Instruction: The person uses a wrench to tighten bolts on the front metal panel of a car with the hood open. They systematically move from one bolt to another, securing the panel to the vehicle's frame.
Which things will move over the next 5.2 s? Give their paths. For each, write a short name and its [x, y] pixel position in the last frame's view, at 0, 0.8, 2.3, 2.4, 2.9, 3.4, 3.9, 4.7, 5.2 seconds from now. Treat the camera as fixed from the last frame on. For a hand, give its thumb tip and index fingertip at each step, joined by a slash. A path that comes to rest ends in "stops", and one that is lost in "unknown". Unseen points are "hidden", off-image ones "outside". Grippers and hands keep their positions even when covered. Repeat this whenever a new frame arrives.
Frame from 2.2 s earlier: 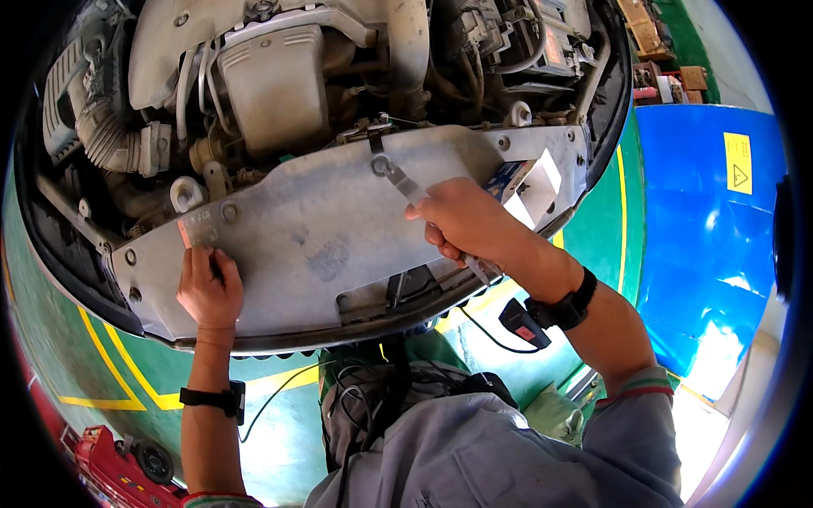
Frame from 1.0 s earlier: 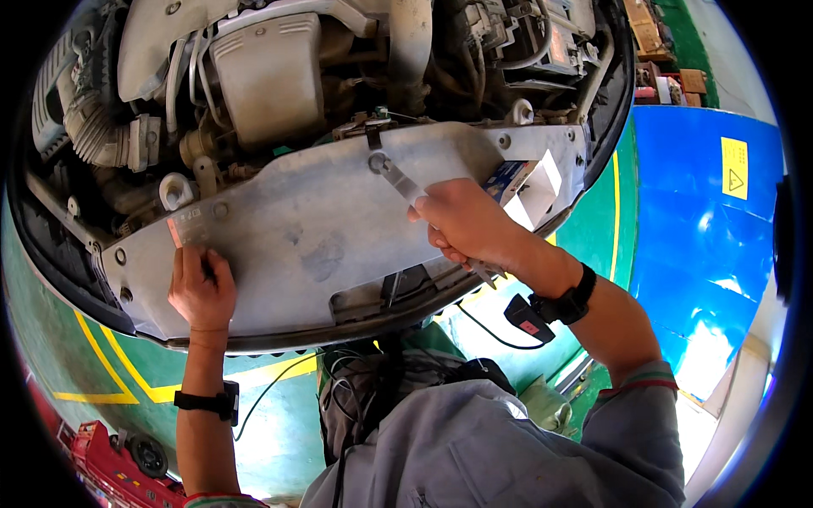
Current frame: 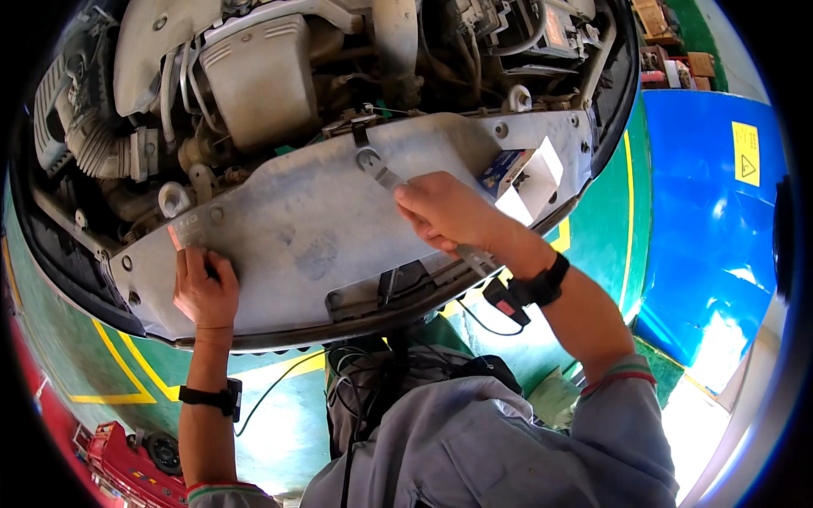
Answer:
flat metal forked pry tool: [426, 213] [405, 225] [411, 187] [413, 181] [432, 210] [430, 207] [428, 208] [398, 224] [418, 216]
left hand: [211, 254]/[207, 261] [211, 251]/[206, 256] [360, 159]/[361, 153] stops
right hand: [396, 193]/[411, 220] [386, 197]/[396, 230] [415, 213]/[428, 217] [401, 195]/[413, 206] [403, 201]/[418, 220] [404, 196]/[415, 218] [407, 199]/[416, 221] [381, 209]/[391, 220] [398, 211]/[404, 227]

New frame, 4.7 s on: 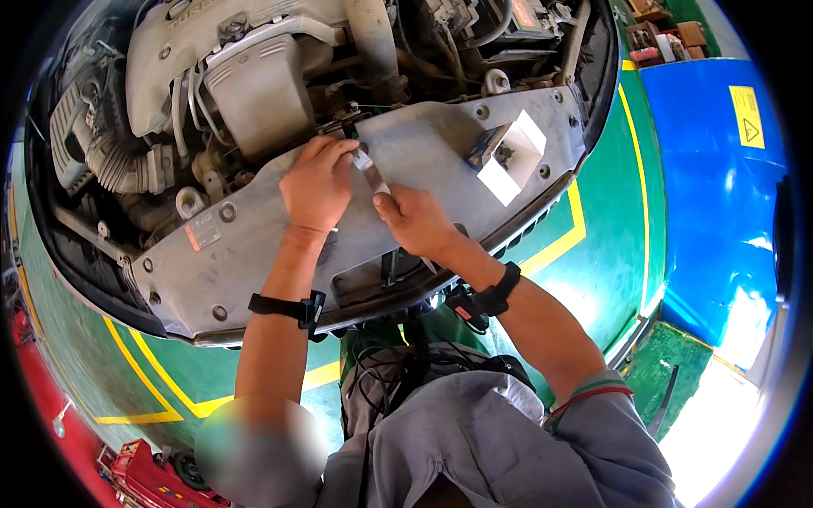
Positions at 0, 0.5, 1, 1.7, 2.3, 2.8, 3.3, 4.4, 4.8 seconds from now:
flat metal forked pry tool: [394, 210] [409, 197] [401, 164] [421, 188] [407, 202] [434, 241] [563, 266] [356, 292] [291, 249]
small shiny metal tool: hidden hidden hidden hidden hidden [350, 272] hidden [203, 364] hidden
left hand: [348, 154]/[354, 145] [351, 155]/[353, 147] [350, 153]/[356, 149] [351, 154]/[355, 148] [350, 153]/[353, 145] [373, 214]/[373, 198] [491, 172]/[507, 151] [169, 322]/[168, 318] [176, 278]/[172, 280]
right hand: [376, 196]/[388, 207] [389, 194]/[398, 209] [385, 174]/[389, 173] [386, 177]/[406, 198] [385, 187]/[399, 205] [425, 244]/[435, 242] [556, 265]/[556, 269] [356, 297]/[361, 296] [278, 251]/[297, 262]

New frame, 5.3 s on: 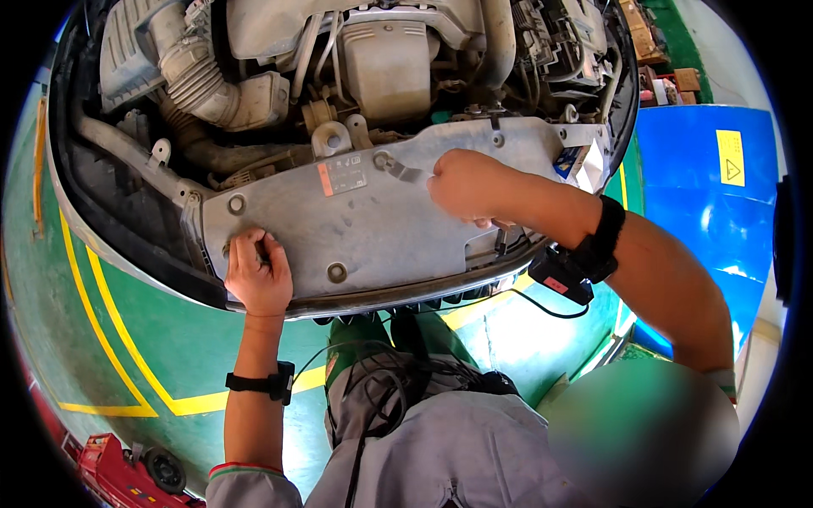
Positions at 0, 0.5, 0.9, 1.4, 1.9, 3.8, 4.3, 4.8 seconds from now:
flat metal forked pry tool: [447, 192] [444, 185] [449, 173] [442, 194] [435, 209] [433, 159] [428, 191] [434, 205]
left hand: [266, 237]/[263, 236] [269, 238]/[266, 237] [267, 238]/[264, 240] [266, 240]/[262, 241] [325, 203]/[318, 183] [376, 164]/[381, 155] stops
right hand: [433, 195]/[445, 208] [437, 184]/[445, 197] [439, 173]/[444, 178] [431, 186]/[437, 194] [430, 203]/[432, 216] [431, 154]/[433, 156] [416, 193]/[424, 192] [412, 183]/[412, 202]

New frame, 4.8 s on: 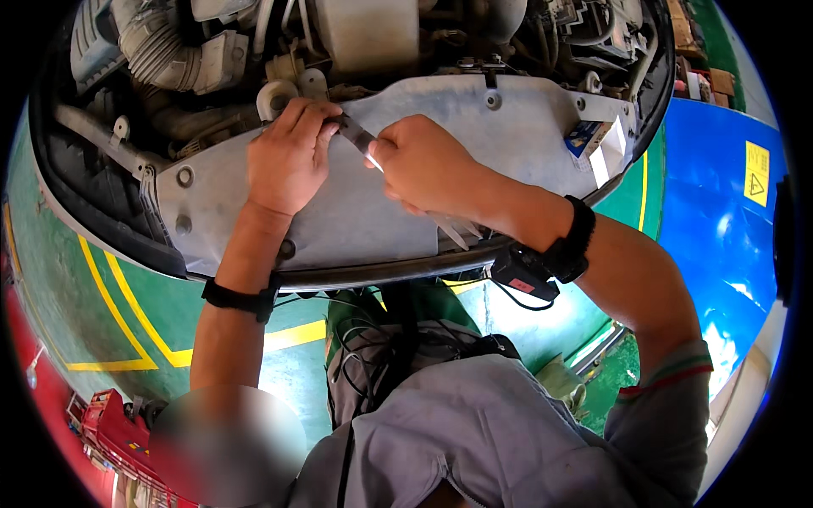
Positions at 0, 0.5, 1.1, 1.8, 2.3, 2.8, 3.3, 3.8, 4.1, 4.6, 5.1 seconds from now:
flat metal forked pry tool: [400, 177] [402, 176] [504, 225] [600, 287] [539, 257] [362, 289] [250, 249] [229, 236] [231, 222] [229, 224] [238, 223]
round plastic push clip: [335, 121] [334, 121] [478, 118] [609, 140] hidden hidden hidden hidden hidden hidden hidden
left hand: [332, 125]/[334, 116] [329, 128]/[331, 117] [333, 135]/[334, 122] [599, 142]/[610, 131] [210, 182]/[214, 167] [146, 220]/[146, 209] [155, 169]/[152, 163] [158, 174]/[153, 167] stops
right hand: [372, 149]/[375, 171] [375, 148]/[380, 176] [501, 205]/[481, 215] [608, 276]/[598, 267] [538, 260]/[524, 245] [354, 297]/[375, 291] [242, 249]/[256, 255] [213, 234]/[228, 244] [216, 224]/[232, 239] [215, 220]/[233, 240] [227, 219]/[242, 234]

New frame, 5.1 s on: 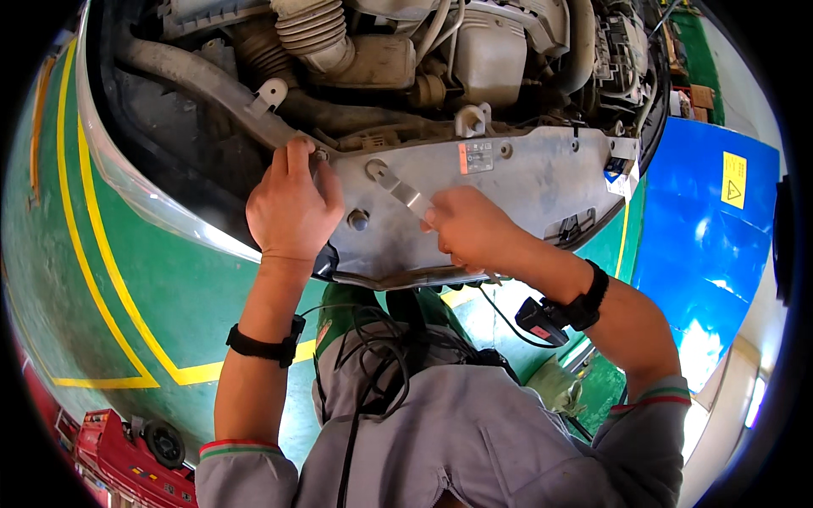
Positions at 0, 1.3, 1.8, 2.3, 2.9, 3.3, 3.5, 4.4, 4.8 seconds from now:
flat metal forked pry tool: [436, 218] [415, 220] [424, 225] [429, 223] [424, 228] [418, 225] [422, 222] [522, 274] [585, 280]
round plastic push clip: [375, 169] [375, 169] [375, 169] [377, 163] [374, 164] [374, 163] [370, 163] [379, 160] [580, 194]
left hand: [321, 163]/[311, 149] [315, 160]/[306, 153] [336, 173]/[340, 151] [368, 170]/[381, 159] [363, 164]/[373, 157] [361, 161]/[371, 154] [360, 160]/[371, 154] [378, 168]/[382, 152] [568, 197]/[577, 186]
right hand: [429, 214]/[430, 229] [410, 215]/[410, 231] [412, 214]/[407, 231] [419, 217]/[410, 227] [407, 208]/[401, 228] [401, 197]/[398, 222] [404, 198]/[402, 220] [515, 265]/[507, 275] [585, 282]/[580, 266]

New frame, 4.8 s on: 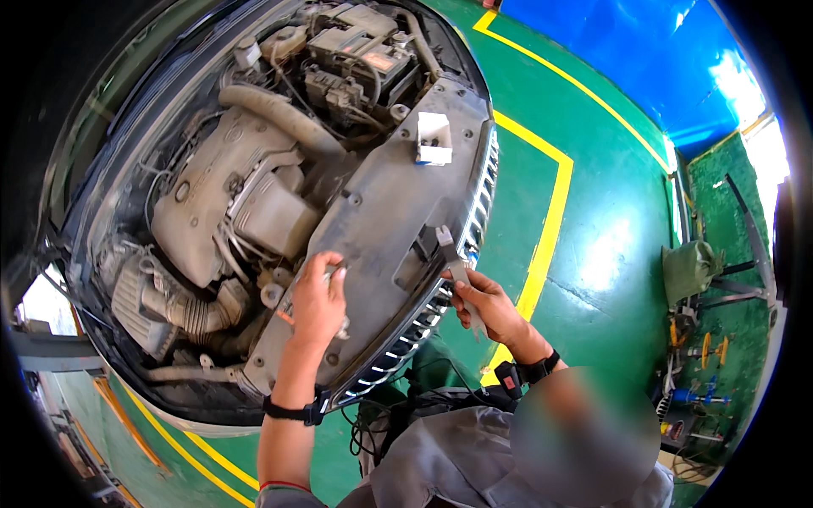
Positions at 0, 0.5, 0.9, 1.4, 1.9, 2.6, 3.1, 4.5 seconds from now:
flat metal forked pry tool: [461, 281] [528, 257] [513, 250] [407, 333] [370, 346] [344, 340] [343, 333] [340, 325]
small shiny metal tool: [343, 328] [421, 185] [365, 291] [339, 440] hidden hidden hidden hidden
left hand: [341, 273]/[336, 261] [420, 139]/[418, 123] [340, 244]/[334, 233] [298, 419]/[291, 416] [257, 390]/[253, 388] [261, 391]/[259, 391] stops
right hand: [459, 284]/[444, 277] [526, 255]/[513, 250] [513, 249]/[503, 249] [403, 334]/[414, 329] [371, 349]/[372, 343] [349, 346]/[348, 343] [348, 337]/[352, 336] [342, 329]/[346, 323]

